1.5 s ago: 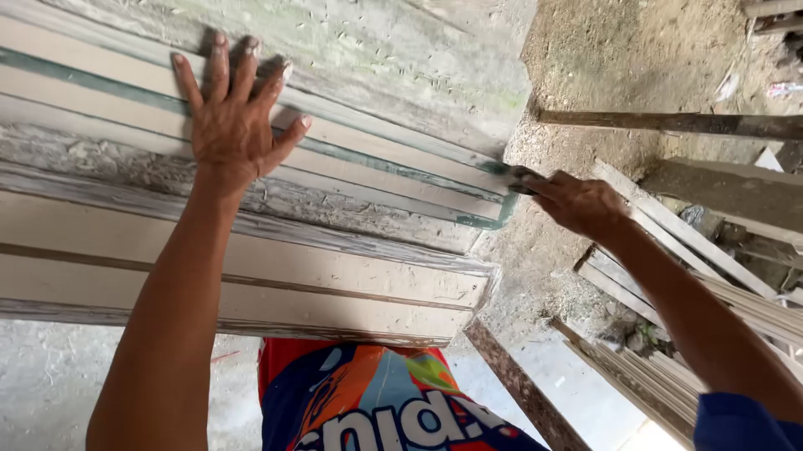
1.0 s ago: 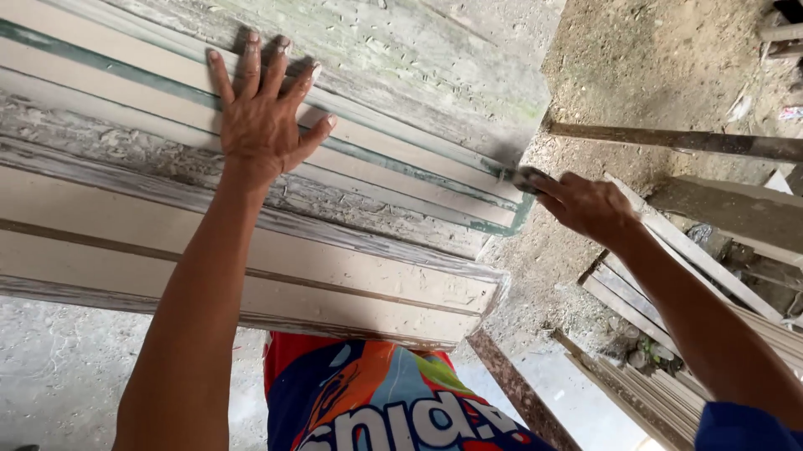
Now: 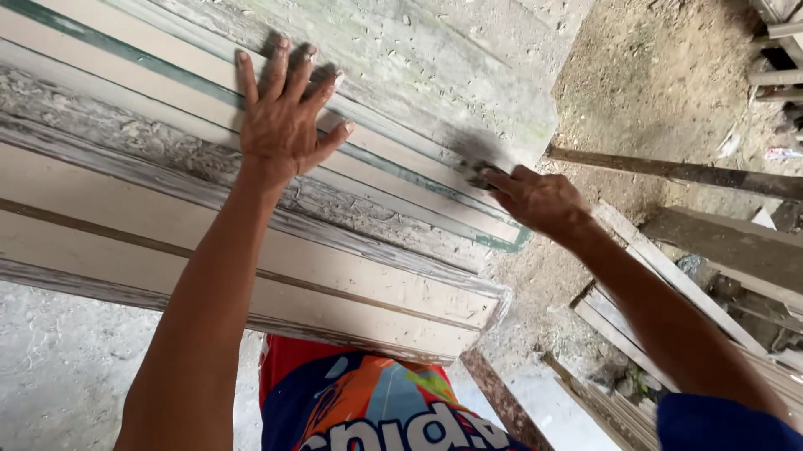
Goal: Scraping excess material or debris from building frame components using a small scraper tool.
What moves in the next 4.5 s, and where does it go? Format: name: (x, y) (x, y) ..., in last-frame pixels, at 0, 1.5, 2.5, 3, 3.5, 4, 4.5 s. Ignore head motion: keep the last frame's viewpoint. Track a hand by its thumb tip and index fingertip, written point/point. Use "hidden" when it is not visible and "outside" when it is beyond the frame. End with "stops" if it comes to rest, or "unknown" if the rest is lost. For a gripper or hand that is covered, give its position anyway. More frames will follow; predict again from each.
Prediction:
small hand scraper: (479, 174) (458, 166) (495, 175) (504, 169) (453, 145) (428, 127) (417, 109)
left hand: (351, 126)/(331, 77) (376, 132)/(363, 81) (378, 121)/(361, 70) (379, 113)/(365, 61) (379, 113)/(367, 61) (385, 112)/(374, 63) (391, 112)/(380, 63)
right hand: (495, 197)/(481, 175) (473, 190)/(464, 170) (511, 201)/(498, 176) (510, 189)/(502, 166) (461, 167)/(456, 146) (444, 147)/(440, 126) (431, 129)/(426, 109)

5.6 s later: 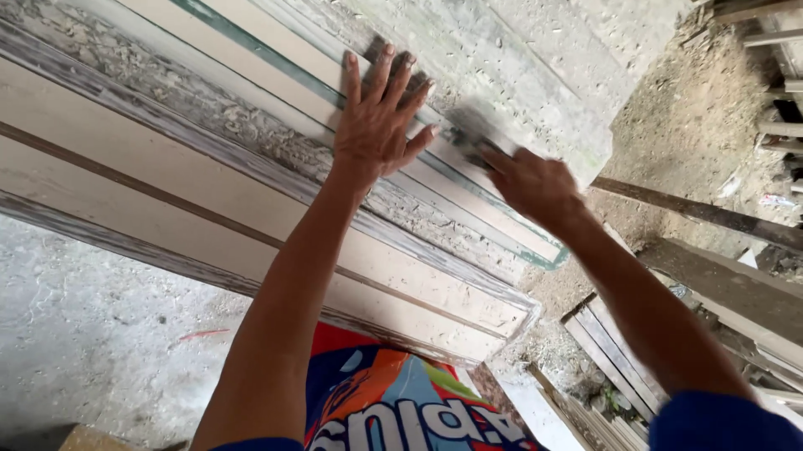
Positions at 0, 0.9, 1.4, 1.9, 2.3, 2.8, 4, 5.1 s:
small hand scraper: (477, 150) (500, 177) (523, 188) (496, 172) (483, 159) (450, 124) (488, 149) (396, 73)
left hand: (435, 129)/(430, 79) (344, 44)/(296, 1) (365, 73)/(305, 8) (364, 74)/(306, 17) (370, 77)/(313, 18) (376, 77)/(315, 16) (385, 68)/(326, 6) (392, 58)/outside
right hand: (485, 178)/(477, 154) (508, 198)/(497, 177) (528, 207)/(521, 185) (507, 197)/(501, 172) (494, 183)/(489, 157) (464, 152)/(458, 126) (494, 167)/(489, 144) (410, 99)/(398, 66)

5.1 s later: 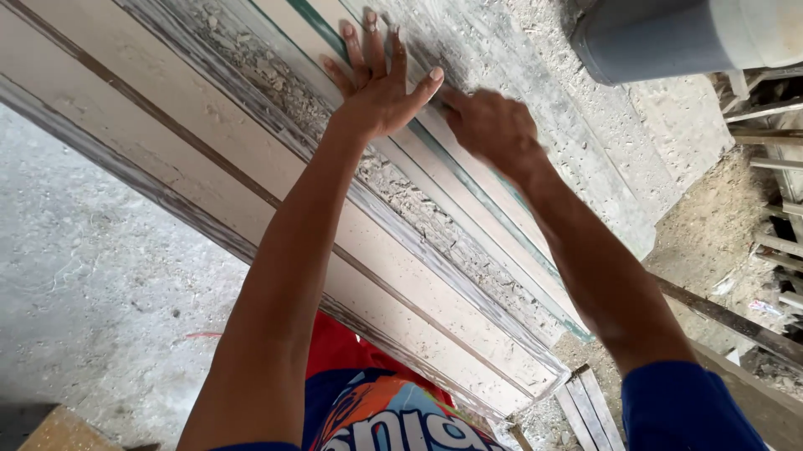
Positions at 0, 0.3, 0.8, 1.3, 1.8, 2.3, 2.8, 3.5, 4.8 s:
small hand scraper: (443, 98) (499, 155) (484, 135) (502, 142) (476, 132) (448, 96) (446, 67) (461, 92) (426, 41)
left hand: (442, 82)/(394, 32) (442, 81)/(395, 31) (440, 74)/(393, 28) (385, 47)/outside (396, 72)/(341, 4) (403, 73)/(344, 8) (406, 79)/(351, 9) (408, 81)/(353, 6) (410, 84)/(358, 7)
right hand: (452, 121)/(445, 93) (494, 168)/(491, 146) (487, 156)/(484, 132) (509, 166)/(508, 142) (485, 154)/(482, 130) (457, 112)/(451, 87) (450, 76)/(451, 67) (468, 116)/(465, 93) (436, 57)/(435, 40)

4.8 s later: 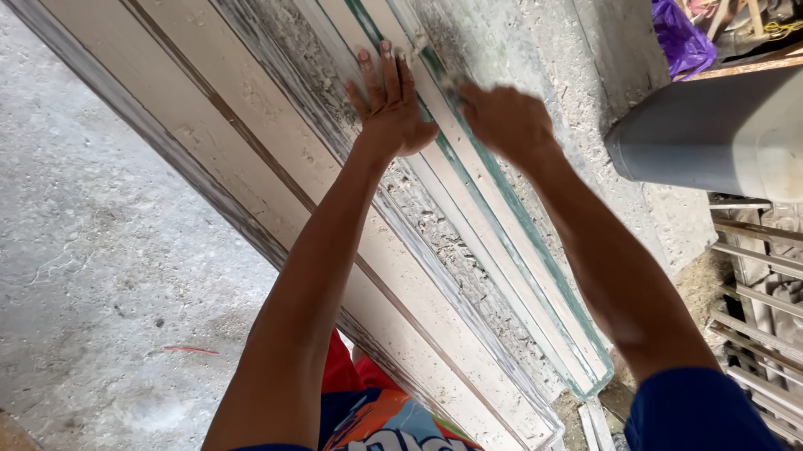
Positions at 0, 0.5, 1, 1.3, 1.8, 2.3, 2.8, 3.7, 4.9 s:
small hand scraper: (455, 90) (478, 121) (472, 109) (463, 94) (443, 28) (635, 366) (610, 325) (607, 275) (559, 348)
left hand: (436, 125)/(399, 55) (436, 117)/(402, 48) (439, 118)/(404, 47) (440, 123)/(407, 55) (437, 124)/(404, 52) (445, 129)/(414, 60) (327, 85)/(321, 50) (106, 160)/(120, 182) (426, 219)/(398, 183)
right hand: (462, 105)/(463, 91) (482, 140)/(477, 112) (478, 130)/(479, 105) (474, 113)/(471, 95) (444, 22)/(452, 55) (607, 335)/(600, 327) (613, 325)/(608, 323) (605, 277)/(588, 282) (565, 368)/(560, 345)

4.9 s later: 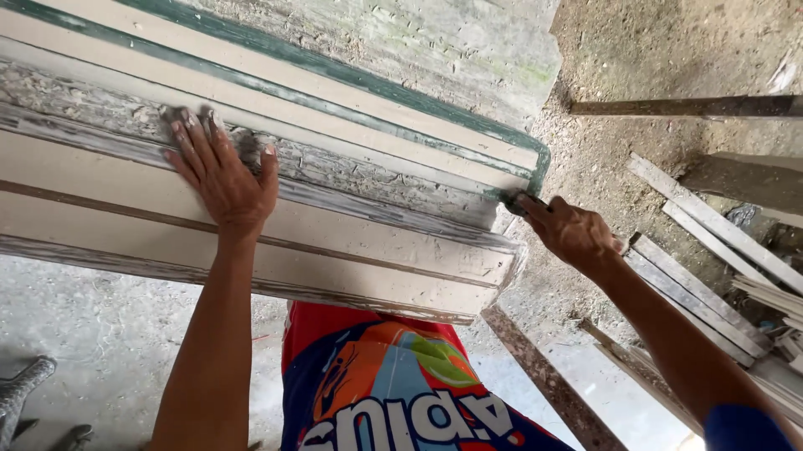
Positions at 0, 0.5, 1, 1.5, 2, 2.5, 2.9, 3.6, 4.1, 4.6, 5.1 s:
small hand scraper: (518, 203) (516, 208) (482, 194) (462, 188) (488, 201) (486, 196) (487, 187) (404, 148) (422, 152) (431, 150) (449, 156)
left hand: (266, 146)/(211, 120) (284, 140)/(239, 106) (296, 137)/(255, 103) (305, 142)/(267, 109) (310, 144)/(274, 112) (318, 147)/(281, 117) (324, 148)/(290, 119) (333, 147)/(302, 117) (342, 145)/(311, 113) (351, 145)/(322, 112) (358, 149)/(331, 117)
right hand: (531, 222)/(518, 199) (528, 226)/(510, 201) (491, 214)/(480, 187) (469, 203)/(458, 175) (491, 224)/(479, 196) (490, 215)/(476, 188) (494, 204)/(480, 178) (411, 163)/(410, 143) (432, 173)/(423, 148) (439, 169)/(433, 144) (451, 171)/(444, 148)

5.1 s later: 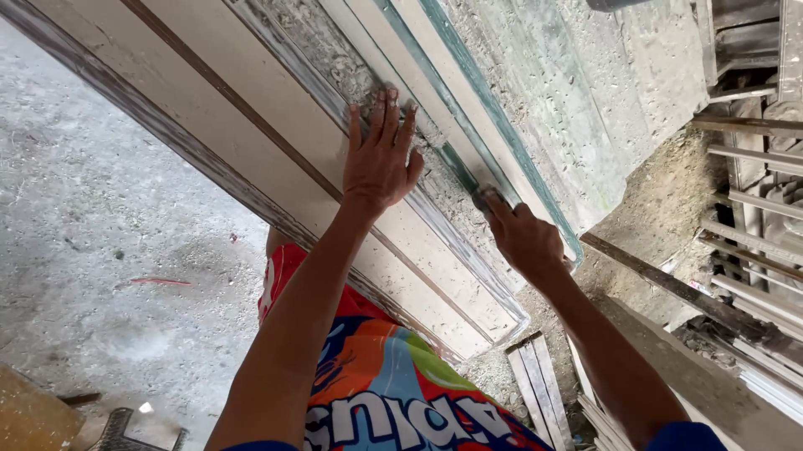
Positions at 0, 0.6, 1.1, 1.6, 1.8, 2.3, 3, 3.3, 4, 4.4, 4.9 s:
small hand scraper: (486, 198) (462, 164) (436, 123) (417, 68) (446, 121) (430, 93) (396, 37) (427, 102) outside (505, 261) (555, 271)
left hand: (416, 149)/(407, 104) (416, 155)/(405, 107) (418, 151)/(406, 107) (420, 150)/(405, 107) (415, 152)/(401, 111) (411, 146)/(393, 109) (426, 160)/(412, 149) (425, 160)/(412, 120) (420, 151)/(410, 116) (424, 159)/(418, 120) (413, 148)/(390, 106)
right hand: (481, 212)/(483, 188) (448, 168)/(450, 138) (435, 141)/(439, 114) (421, 92)/(429, 62) (438, 130)/(443, 99) (438, 123)/(443, 89) (391, 60)/(398, 25) (428, 111)/(423, 75) (381, 18)/outside (505, 277)/(510, 263) (550, 283)/(556, 267)

